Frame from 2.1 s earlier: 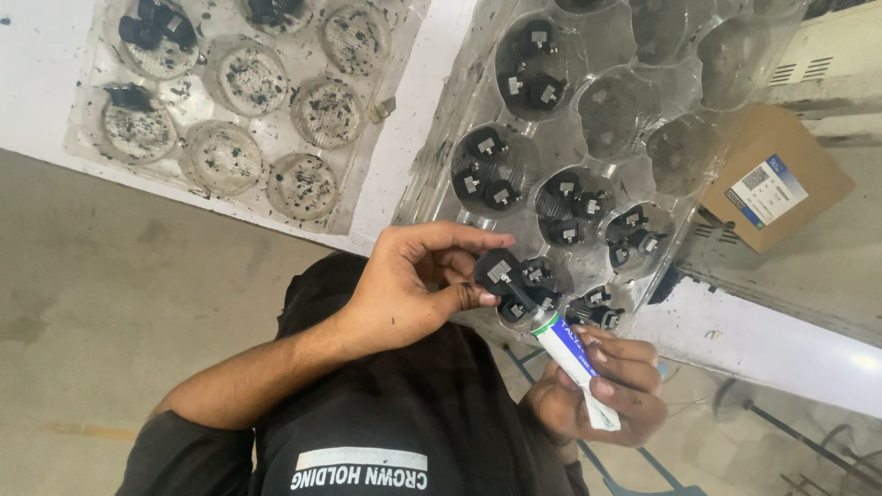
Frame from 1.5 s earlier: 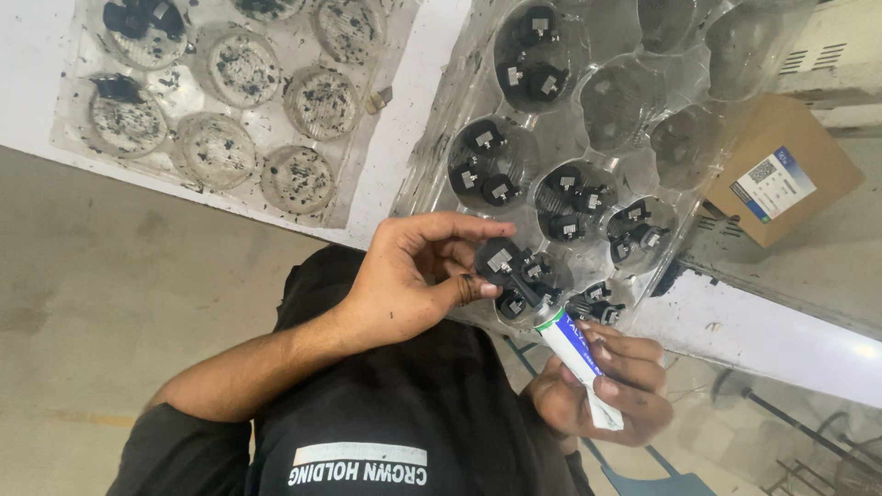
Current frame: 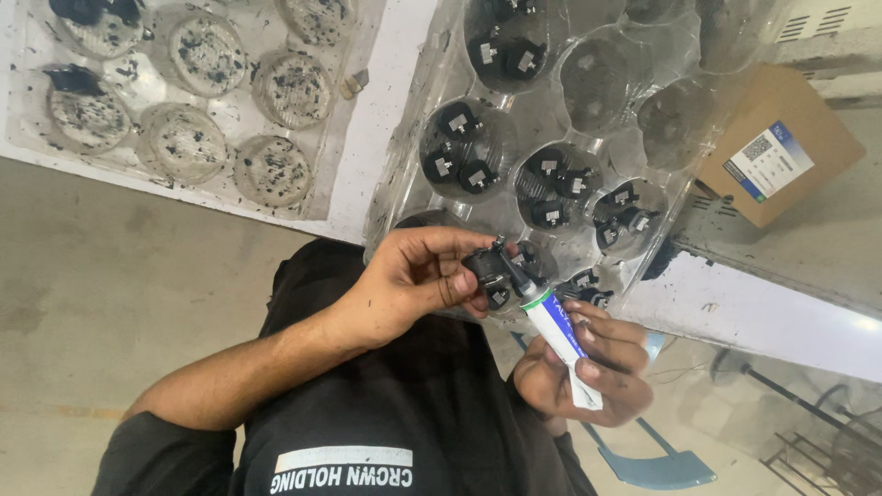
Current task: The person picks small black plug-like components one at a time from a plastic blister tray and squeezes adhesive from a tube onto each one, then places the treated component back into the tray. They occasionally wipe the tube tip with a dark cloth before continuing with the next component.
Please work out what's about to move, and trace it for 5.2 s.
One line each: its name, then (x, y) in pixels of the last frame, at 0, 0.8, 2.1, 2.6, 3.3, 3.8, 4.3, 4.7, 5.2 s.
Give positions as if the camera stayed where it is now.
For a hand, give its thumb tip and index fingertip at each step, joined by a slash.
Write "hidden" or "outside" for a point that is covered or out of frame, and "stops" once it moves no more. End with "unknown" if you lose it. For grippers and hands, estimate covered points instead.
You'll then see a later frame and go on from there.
white and blue adhesive tube: (554, 328) (667, 368) (603, 309) (596, 327) (560, 355) (558, 355) (561, 349) (570, 332) (577, 336)
black plug-like component: (487, 265) (587, 65) (591, 55) stops
black plug-like component: (74, 79) (74, 79) (77, 85) (436, 228) (490, 269) (489, 263) (488, 256) (490, 252) (510, 272)
left hand: (469, 279)/(496, 246) (560, 74)/(582, 46) (94, 82)/(44, 65) (438, 252)/(431, 184) (469, 284)/(499, 240) (464, 283)/(500, 239) (474, 279)/(498, 230) (490, 283)/(506, 225) (495, 294)/(522, 251)
right hand: (565, 346)/(591, 359) (682, 386)/(707, 399) (612, 322)/(659, 320) (590, 350)/(640, 350) (566, 369)/(604, 386) (561, 364)/(595, 380) (565, 358)/(599, 375) (581, 345)/(615, 361) (588, 351)/(622, 367)

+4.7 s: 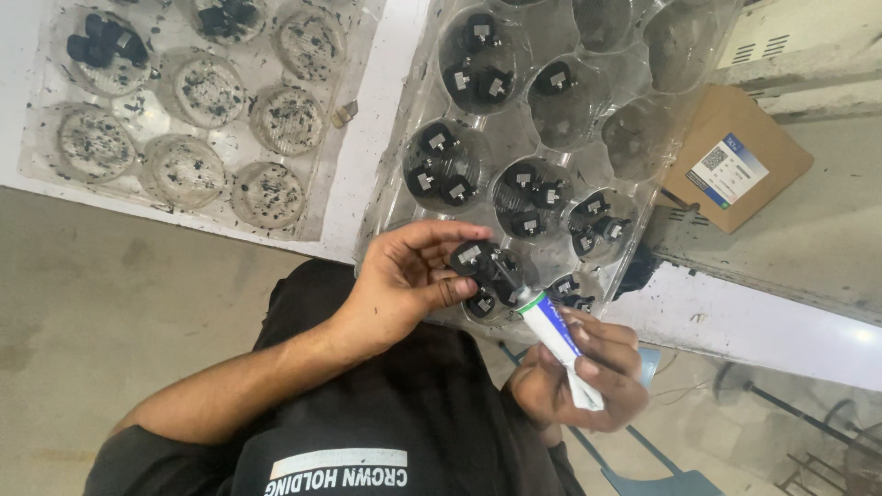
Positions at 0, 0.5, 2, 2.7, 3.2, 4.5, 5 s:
white and blue adhesive tube: (550, 331) (556, 334) (601, 371) (598, 337) (556, 316) (550, 335) (536, 346)
black plug-like component: (471, 258) (491, 276) (553, 127) (564, 132) stops
black plug-like component: hidden hidden hidden hidden (90, 52) (459, 259) (469, 261)
left hand: (473, 287)/(486, 233) (478, 297)/(502, 257) (528, 129)/(544, 108) (256, 45)/(230, 16) (101, 86)/(79, 51) (457, 279)/(464, 229) (458, 284)/(479, 233)
right hand: (561, 343)/(593, 356) (567, 348)/(601, 361) (599, 385)/(628, 398) (606, 353)/(641, 359) (564, 321)/(601, 326) (553, 348)/(595, 358) (538, 360)/(575, 372)

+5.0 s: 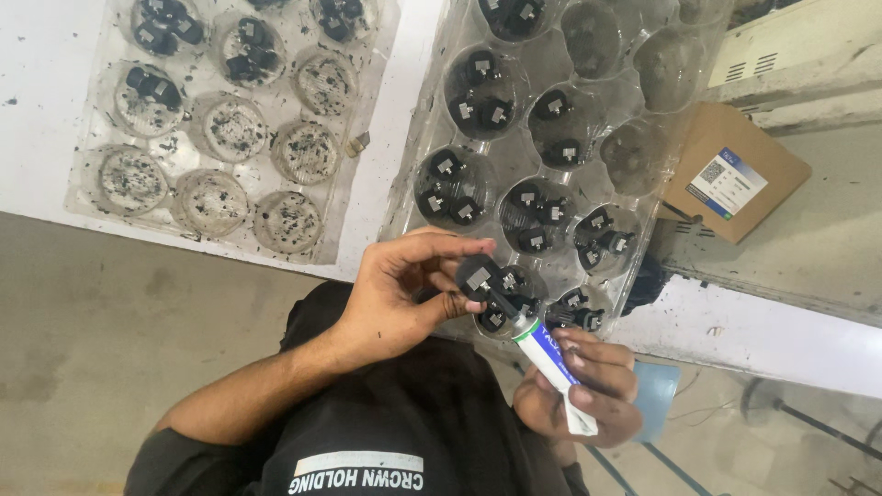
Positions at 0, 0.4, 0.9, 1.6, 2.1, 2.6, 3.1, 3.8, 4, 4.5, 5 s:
white and blue adhesive tube: (547, 357) (543, 357) (542, 361) (549, 362) (553, 354) (553, 350) (628, 363) (638, 361) (641, 355) (628, 354) (584, 336)
black plug-like component: (478, 276) (479, 279) (476, 279) (475, 282) (492, 298) (488, 290) (533, 145) (560, 135) (567, 132) (586, 125) (586, 125)
left hand: (469, 299)/(487, 249) (473, 304)/(489, 254) (469, 304)/(482, 251) (477, 311)/(488, 262) (476, 317)/(499, 278) (474, 304)/(502, 278) (532, 171)/(538, 130) (549, 142)/(534, 110) (557, 143)/(540, 104) (323, 4)/outside (232, 86)/(212, 60)
right hand: (550, 370)/(586, 382) (554, 368)/(579, 379) (550, 373)/(577, 385) (557, 370)/(591, 385) (558, 367)/(585, 380) (556, 361)/(587, 373) (632, 376)/(664, 400) (641, 374)/(674, 389) (644, 370)/(676, 382) (631, 369)/(666, 380) (589, 347)/(623, 357)

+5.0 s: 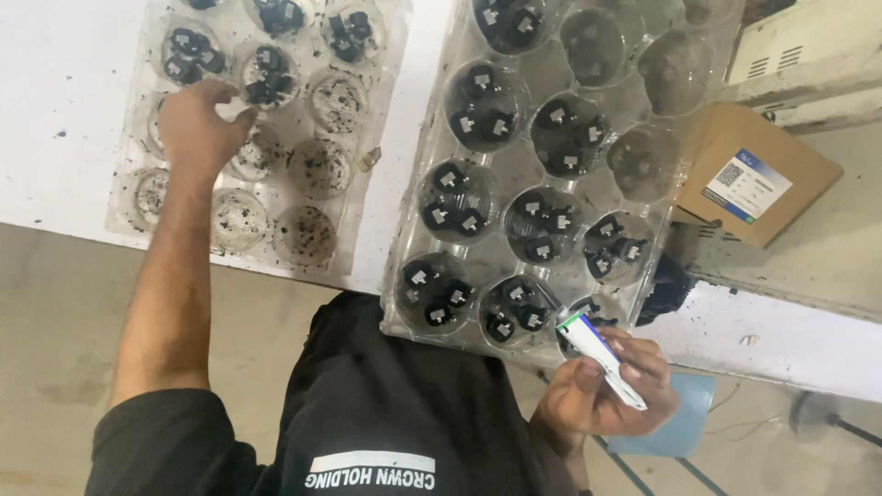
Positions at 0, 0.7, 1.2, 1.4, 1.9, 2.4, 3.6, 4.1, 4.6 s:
white and blue adhesive tube: (593, 347) (592, 336) (562, 349) (545, 360) (530, 361) (534, 361) (545, 357) (578, 364) (682, 389)
black plug-like component: hidden (283, 169) (440, 270) (450, 284) (456, 286) (463, 282) (481, 297) (486, 284) (618, 145)
left hand: (253, 109)/(234, 86) (276, 155)/(289, 146) (447, 284)/(448, 242) (449, 300)/(462, 258) (448, 304)/(471, 261) (464, 306)/(480, 256) (472, 316)/(495, 283) (480, 299)/(501, 261) (604, 162)/(620, 129)
right hand: (597, 358)/(634, 369) (605, 348)/(625, 349) (565, 365)/(611, 365) (547, 371)/(591, 382) (528, 359)/(565, 382) (525, 375)/(567, 381) (546, 364)/(581, 382) (585, 373)/(624, 390) (683, 395)/(723, 419)

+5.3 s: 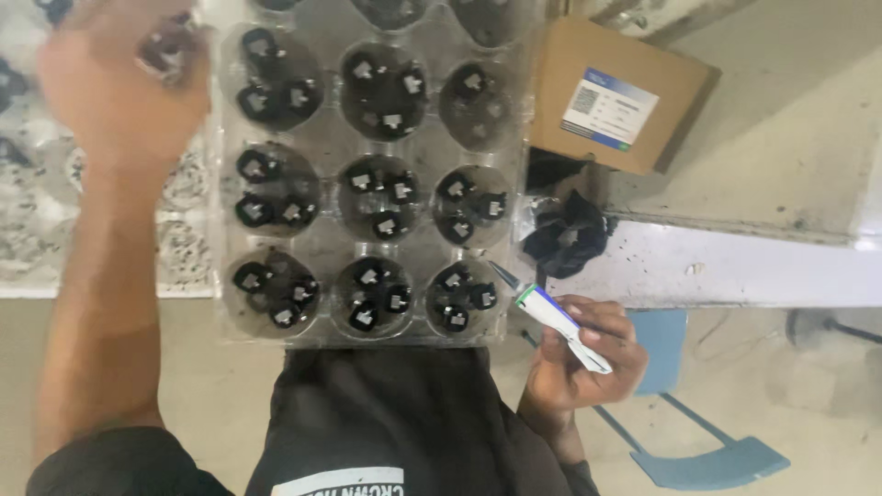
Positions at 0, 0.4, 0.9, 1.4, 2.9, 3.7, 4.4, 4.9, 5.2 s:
white and blue adhesive tube: (553, 317) (504, 299) (444, 320) (467, 313) (589, 347) (590, 337) (599, 333) (588, 309) (652, 308)
black plug-like component: outside outside (2, 148) outside (503, 299) (501, 286) (520, 298) (508, 280) (467, 133)
left hand: (189, 64)/(182, 34) outside (5, 156)/(5, 130) outside (493, 315)/(506, 271) (509, 310)/(506, 256) (512, 319)/(523, 272) (502, 291)/(513, 251) (470, 155)/(461, 111)
right hand: (551, 327)/(592, 335) (506, 306)/(547, 314) (441, 325)/(486, 331) (470, 323)/(514, 328) (584, 348)/(626, 363) (593, 341)/(637, 351) (601, 339)/(644, 349) (593, 317)/(639, 327) (653, 313)/(704, 323)

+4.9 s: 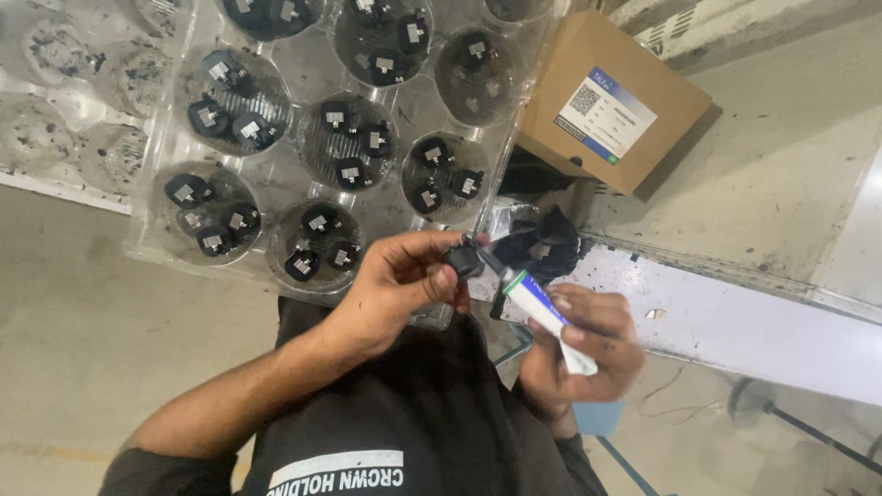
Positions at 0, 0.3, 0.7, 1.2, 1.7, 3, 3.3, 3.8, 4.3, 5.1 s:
white and blue adhesive tube: (539, 307) (603, 321) (572, 314) (536, 282) (414, 254) (242, 286) (236, 282) (234, 277) (232, 272) (251, 278)
black plug-like component: (464, 258) (459, 100) stops
black plug-like component: outside outside outside outside (10, 31) (151, 170) (146, 170) (167, 174) (167, 166) (200, 206)
left hand: (456, 270)/(478, 235) (459, 128)/(459, 79) (455, 106)/(438, 73) (362, 53)/(333, 12) (7, 14)/outside (150, 195)/(159, 135) (148, 195)/(162, 133) (166, 209)/(188, 144) (167, 204)/(186, 135) (172, 227)/(233, 187)
right hand: (542, 316)/(586, 335) (603, 325)/(651, 347) (570, 319)/(609, 338) (532, 286)/(575, 308) (405, 256)/(452, 273) (224, 293)/(286, 319) (240, 283)/(264, 310) (246, 284)/(247, 304) (240, 274)/(245, 299) (263, 277)/(267, 307)

